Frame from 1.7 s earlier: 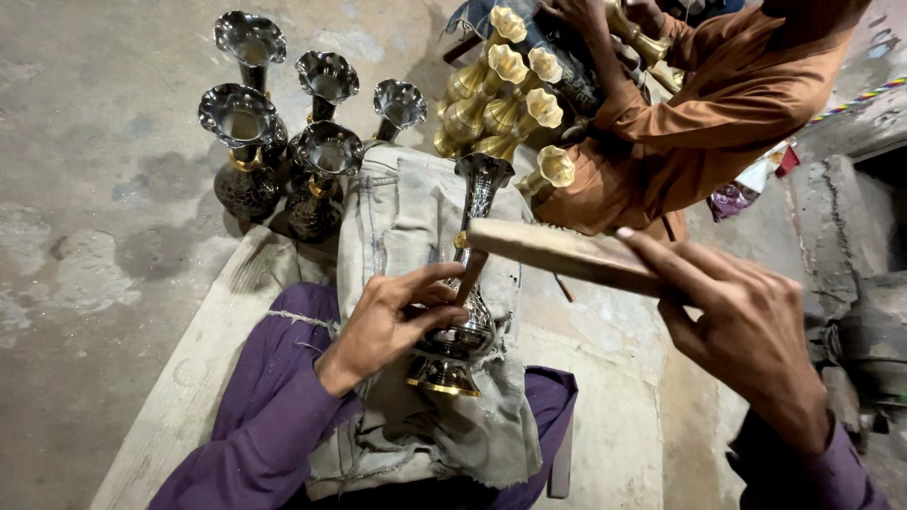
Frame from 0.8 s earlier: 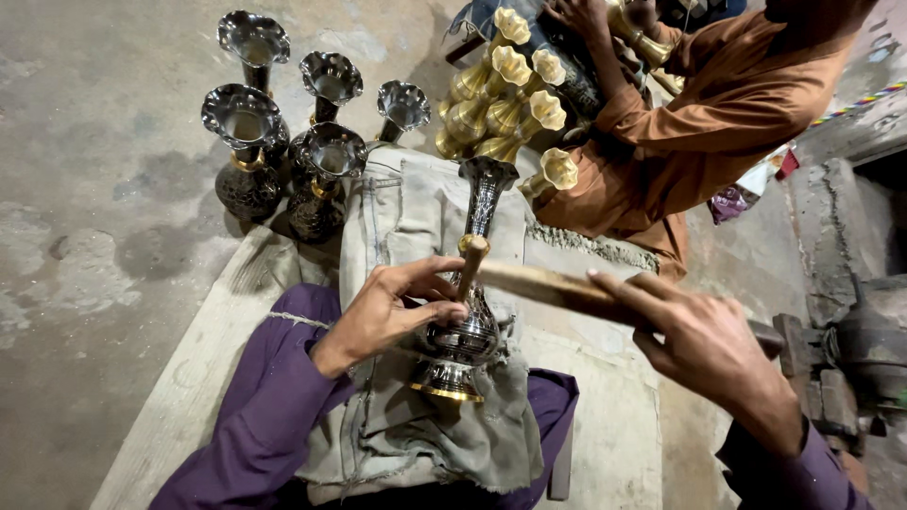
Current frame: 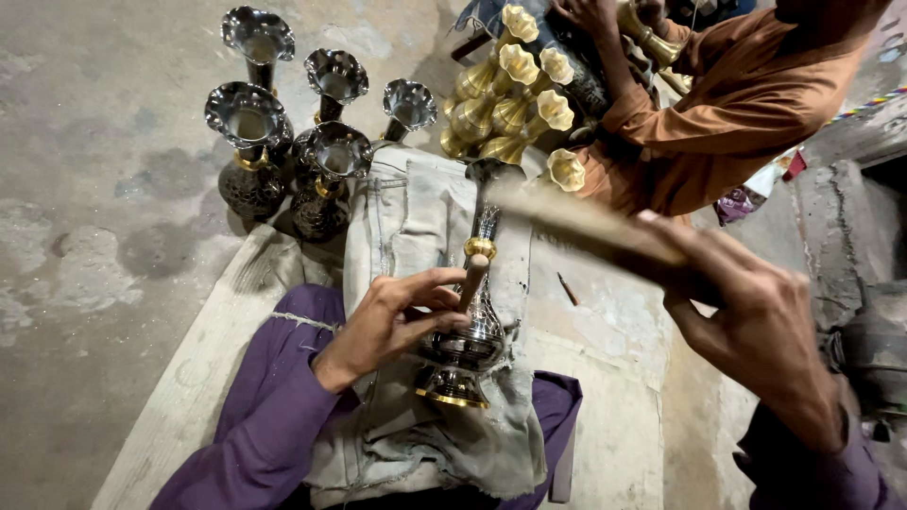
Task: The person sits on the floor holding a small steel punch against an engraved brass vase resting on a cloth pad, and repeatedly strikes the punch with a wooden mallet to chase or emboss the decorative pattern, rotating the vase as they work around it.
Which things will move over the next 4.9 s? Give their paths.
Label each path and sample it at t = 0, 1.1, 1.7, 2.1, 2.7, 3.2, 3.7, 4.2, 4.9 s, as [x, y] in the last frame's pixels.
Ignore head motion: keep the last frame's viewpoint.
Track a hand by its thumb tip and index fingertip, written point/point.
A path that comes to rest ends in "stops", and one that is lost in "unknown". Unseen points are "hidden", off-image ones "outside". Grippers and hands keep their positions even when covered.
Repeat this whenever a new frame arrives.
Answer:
flat wooden mallet stick: [624, 245] [612, 218] [613, 281] [624, 318] [622, 252] [633, 269] [628, 280] [626, 290] [641, 271]
small steel punch: [472, 283] [441, 277] [452, 280] [451, 286] [448, 287] [448, 289] [450, 292] [454, 293] [457, 291]
left hand: [456, 318]/[472, 271] [442, 315]/[443, 275] [451, 316]/[458, 274] [449, 320]/[456, 278] [449, 319]/[453, 278] [449, 322]/[453, 279] [448, 326]/[456, 287] stops
right hand: [664, 284]/[649, 222] [653, 273]/[632, 196] [645, 325]/[634, 253] [652, 347]/[614, 285] [666, 321]/[649, 231] [655, 327]/[641, 237] [665, 331]/[649, 244] [665, 339]/[657, 250] [670, 336]/[667, 252]

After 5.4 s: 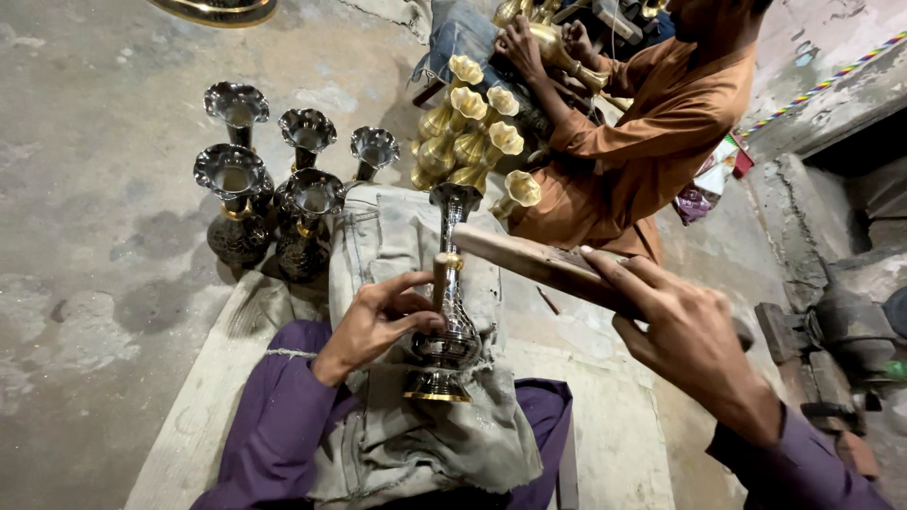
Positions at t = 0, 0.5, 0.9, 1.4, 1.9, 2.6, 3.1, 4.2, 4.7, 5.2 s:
flat wooden mallet stick: [581, 279] [594, 272] [594, 264] [564, 363] hidden hidden hidden hidden [510, 469] [545, 441]
small steel punch: [439, 286] [436, 288] [437, 295] [281, 298] [253, 356] hidden hidden [419, 353] [448, 382] [453, 403]
dark engraved vase with gold bands: [448, 302] [448, 302] [448, 302] [448, 302] [448, 302] [405, 307] [396, 304] [362, 336] stops
left hand: [430, 318]/[440, 274] [427, 323]/[438, 278] [422, 327]/[437, 285] [307, 326]/[286, 291] [273, 366]/[277, 356] [362, 378]/[342, 348] [346, 373]/[333, 351] [413, 393]/[424, 330] [424, 412]/[453, 368] [427, 424]/[454, 386]
right hand: [621, 320]/[590, 252] [616, 309]/[605, 244] [605, 297]/[608, 237] [558, 399]/[569, 360] [513, 425]/[516, 407] [415, 246]/[400, 244] [392, 271]/[391, 246] outside/[449, 483] [502, 501]/[519, 474] [499, 472]/[511, 461]

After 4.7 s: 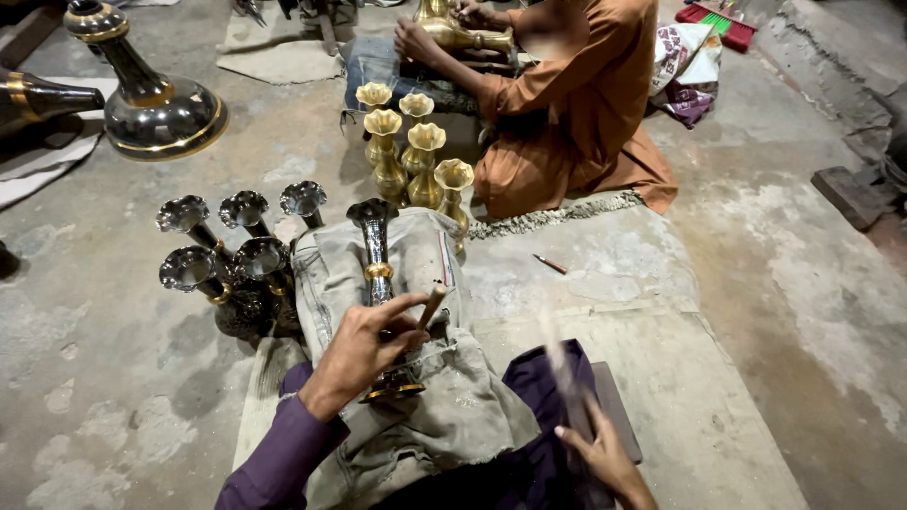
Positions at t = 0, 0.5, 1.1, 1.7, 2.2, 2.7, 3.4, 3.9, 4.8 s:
flat wooden mallet stick: [570, 390] [564, 342] [525, 325] [559, 314] [549, 326] [546, 320] [530, 327] [533, 328] [542, 322]
small steel punch: [431, 307] [440, 322] [441, 324] [437, 327] [433, 331] [431, 331] [424, 327] stops
left hand: [420, 336]/[430, 295] [425, 345]/[435, 309] [426, 350]/[440, 310] [423, 354]/[436, 312] [416, 358]/[430, 314] [414, 359]/[428, 315] [412, 358]/[421, 311] stops
right hand: [569, 418]/[582, 393] [531, 379]/[543, 370] [536, 354]/[541, 333] [541, 353]/[550, 339] [540, 360]/[549, 341] [550, 356]/[556, 335] [553, 358]/[554, 329] [554, 354]/[559, 331] [554, 348]/[557, 319]

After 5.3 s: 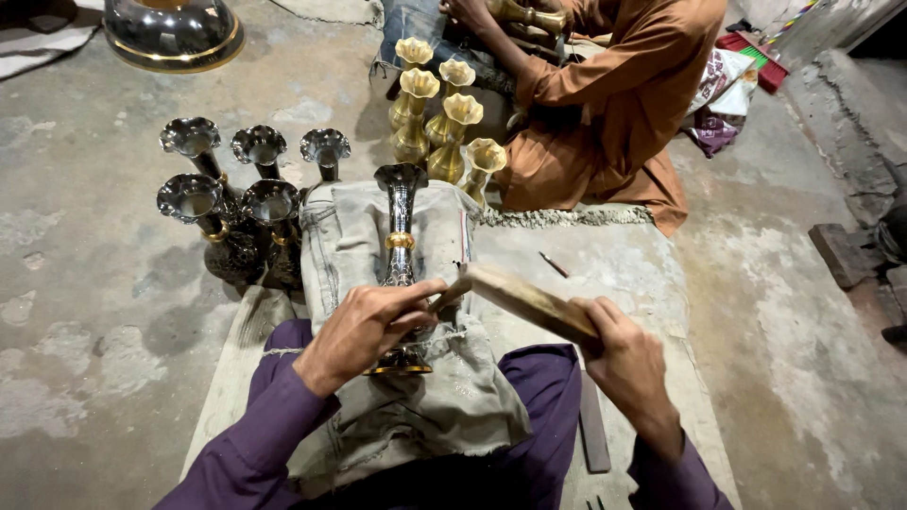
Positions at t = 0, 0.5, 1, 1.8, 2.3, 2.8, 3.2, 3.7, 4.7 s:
flat wooden mallet stick: [546, 309] [548, 305] [554, 299] [562, 274] [549, 252] [536, 245] [508, 268] [498, 259] [470, 241]
small steel punch: [448, 295] [448, 298] [445, 298] [445, 294] [437, 292] [428, 294] [426, 296] [420, 296] [406, 296]
left hand: [434, 322]/[448, 282] [434, 324]/[445, 284] [435, 319]/[443, 279] [430, 317]/[442, 281] [423, 316]/[434, 283] [419, 316]/[431, 280] [415, 318]/[427, 281] [407, 319]/[418, 282] [403, 320]/[408, 284]
right hand: [575, 331]/[576, 308] [588, 332]/[579, 298] [596, 322]/[584, 288] [591, 298]/[586, 271] [575, 285]/[566, 253] [565, 275]/[550, 245] [552, 268]/[544, 247] [545, 263]/[535, 240] [533, 252]/[515, 231]

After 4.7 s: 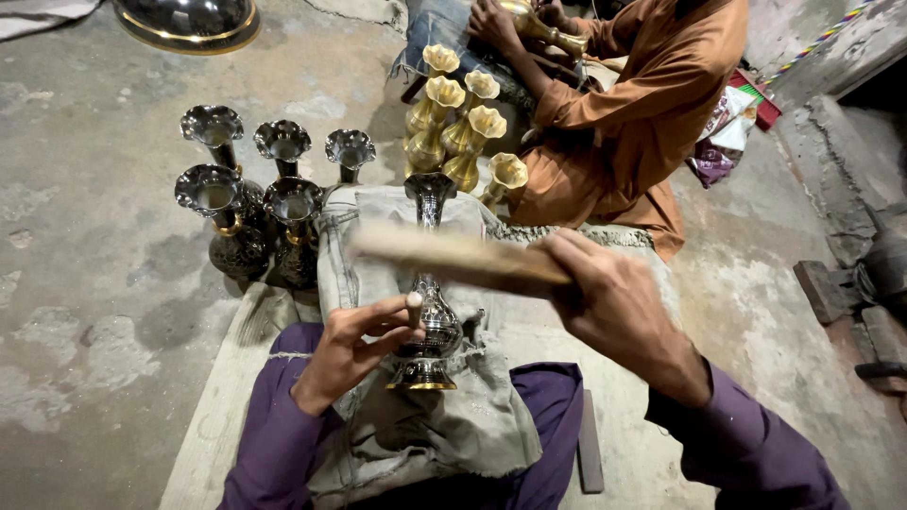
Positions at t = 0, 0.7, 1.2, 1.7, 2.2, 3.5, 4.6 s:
flat wooden mallet stick: [489, 264] [488, 273] [491, 275] [504, 272] [512, 290] [480, 365] [557, 336]
small steel punch: [414, 312] [407, 313] [401, 315] [396, 316] [387, 315] [350, 282] [482, 309]
left hand: [408, 336]/[417, 299] [406, 337]/[412, 300] [402, 336]/[406, 304] [399, 337]/[393, 301] [391, 325]/[394, 309] [362, 314]/[352, 271] [455, 331]/[489, 291]
right hand: [552, 280]/[536, 258] [543, 269]/[524, 253] [548, 274]/[525, 252] [556, 269]/[529, 246] [558, 288]/[538, 277] [474, 398]/[482, 366] [549, 376]/[572, 333]

